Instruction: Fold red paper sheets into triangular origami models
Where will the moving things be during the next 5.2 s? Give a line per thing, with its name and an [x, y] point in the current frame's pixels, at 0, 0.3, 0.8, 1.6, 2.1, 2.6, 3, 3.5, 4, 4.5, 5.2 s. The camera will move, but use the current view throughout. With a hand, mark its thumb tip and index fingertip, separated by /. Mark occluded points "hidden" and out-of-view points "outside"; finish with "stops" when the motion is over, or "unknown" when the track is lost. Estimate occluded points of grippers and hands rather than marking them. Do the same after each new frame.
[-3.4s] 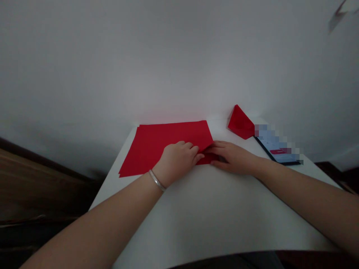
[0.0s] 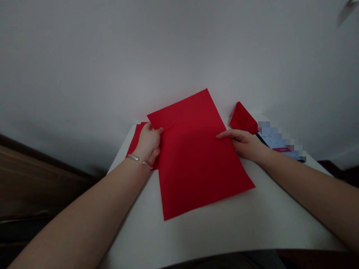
red paper sheet: [194, 152] [195, 155] [193, 140] [200, 133] [210, 164] [209, 160] [205, 156] [209, 157] [210, 159] [214, 155] [212, 153]
left hand: [166, 128]/[163, 120] [167, 127]/[164, 120] [172, 127]/[165, 113] [179, 126]/[179, 124] [189, 147]/[188, 144] [187, 143]/[187, 144] [186, 138]/[190, 136] [190, 142]/[193, 139] [191, 141]/[193, 141] [198, 153]/[202, 147] [211, 173]/[210, 155]
right hand: [224, 144]/[217, 138] [221, 147]/[216, 140] [221, 138]/[218, 137] [225, 135]/[222, 132] [222, 139]/[223, 140] [217, 140]/[219, 140] [212, 137]/[213, 139] [215, 138]/[213, 139] [215, 138]/[214, 139] [214, 138]/[212, 139] [213, 139]/[211, 140]

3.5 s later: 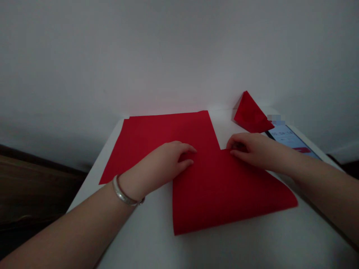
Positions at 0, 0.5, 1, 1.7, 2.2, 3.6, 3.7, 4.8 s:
red paper sheet: [225, 188] [228, 191] [236, 190] [233, 184] [231, 185] [228, 179] [229, 178] [224, 170]
left hand: [192, 160]/[196, 152] [194, 160]/[197, 157] [211, 194]/[215, 175] [241, 242]/[231, 193] [249, 255]/[225, 192] [243, 244]/[234, 194] [244, 244]/[234, 194] [225, 213]/[232, 184]
right hand: [232, 151]/[227, 152] [231, 151]/[230, 152] [231, 152]/[227, 153] [230, 154]/[226, 154] [229, 153]/[225, 154] [248, 153]/[248, 151] [249, 154]/[250, 151] [245, 147]/[244, 148]

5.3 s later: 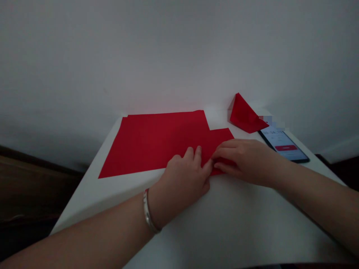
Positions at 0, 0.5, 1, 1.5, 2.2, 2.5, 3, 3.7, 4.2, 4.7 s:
left hand: [210, 176]/[211, 160] [211, 172]/[213, 153] [210, 165]/[211, 153] [206, 171]/[209, 152] [196, 177]/[202, 145] [178, 181]/[191, 142] [188, 167]/[203, 148] [193, 167]/[202, 148] [206, 192]/[201, 168] [208, 195]/[199, 165]
right hand: [217, 162]/[215, 162] [217, 166]/[219, 164] [216, 171]/[211, 165] [222, 183]/[207, 174] [228, 194]/[206, 177] [228, 195]/[205, 179] [218, 199]/[199, 175] [214, 189]/[202, 170] [215, 197]/[204, 169] [212, 198]/[204, 164]

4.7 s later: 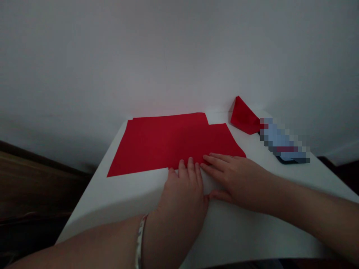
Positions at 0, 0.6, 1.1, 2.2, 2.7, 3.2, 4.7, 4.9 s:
red paper sheet: [202, 143] [200, 144] [201, 145] [200, 145] [200, 146] [200, 147] [207, 149] [206, 148]
left hand: [205, 191]/[198, 165] [204, 187]/[197, 167] [209, 192]/[197, 167] [209, 194]/[203, 167] [207, 196]/[198, 168] [190, 179]/[175, 190] [207, 176]/[213, 158] [205, 172]/[211, 156]
right hand: [208, 193]/[202, 164] [211, 182]/[201, 166] [218, 176]/[212, 164] [240, 172]/[249, 167] [222, 189]/[207, 169] [223, 185]/[206, 170] [231, 181]/[214, 152] [232, 176]/[216, 150]

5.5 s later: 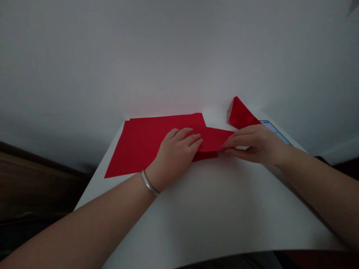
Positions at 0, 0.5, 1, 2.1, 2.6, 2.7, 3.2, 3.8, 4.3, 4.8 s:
red paper sheet: [209, 140] [210, 143] [211, 145] [212, 157] [214, 157] [217, 157] [220, 157] [216, 155] stops
left hand: [196, 149]/[203, 140] [197, 150]/[204, 140] [198, 158]/[207, 158] [193, 140]/[193, 129] [193, 160]/[201, 150] [198, 158]/[202, 146] [195, 161]/[198, 153] [189, 158]/[195, 157] [204, 163]/[202, 155] [205, 159]/[200, 147]
right hand: [228, 151]/[223, 151] [228, 156]/[227, 158] [230, 173]/[215, 161] [228, 180]/[227, 180] [226, 170]/[237, 171] [231, 165]/[238, 167] [219, 147]/[222, 150] [213, 145]/[209, 143] [211, 143]/[206, 140] [212, 143]/[207, 140]

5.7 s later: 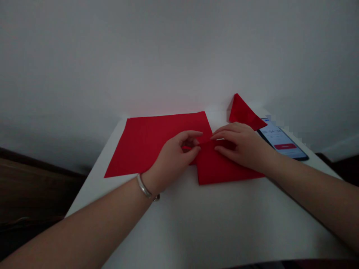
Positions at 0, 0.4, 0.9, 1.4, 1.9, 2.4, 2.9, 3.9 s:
red paper sheet: [223, 163] [224, 160] [224, 161] [226, 167] [226, 165] [228, 163] [227, 163] [212, 160]
left hand: [199, 148]/[203, 136] [206, 141]/[208, 142] [208, 143]/[210, 142] [211, 144]/[214, 144] [210, 144]/[207, 146] [212, 140]/[209, 148] [211, 142]/[210, 135] [182, 138]/[189, 137]
right hand: [216, 147]/[212, 141] [219, 143]/[211, 134] [221, 143]/[207, 135] [221, 145]/[207, 136] [223, 146]/[207, 136] [224, 145]/[207, 135] [225, 143]/[207, 134] [226, 140]/[220, 136]

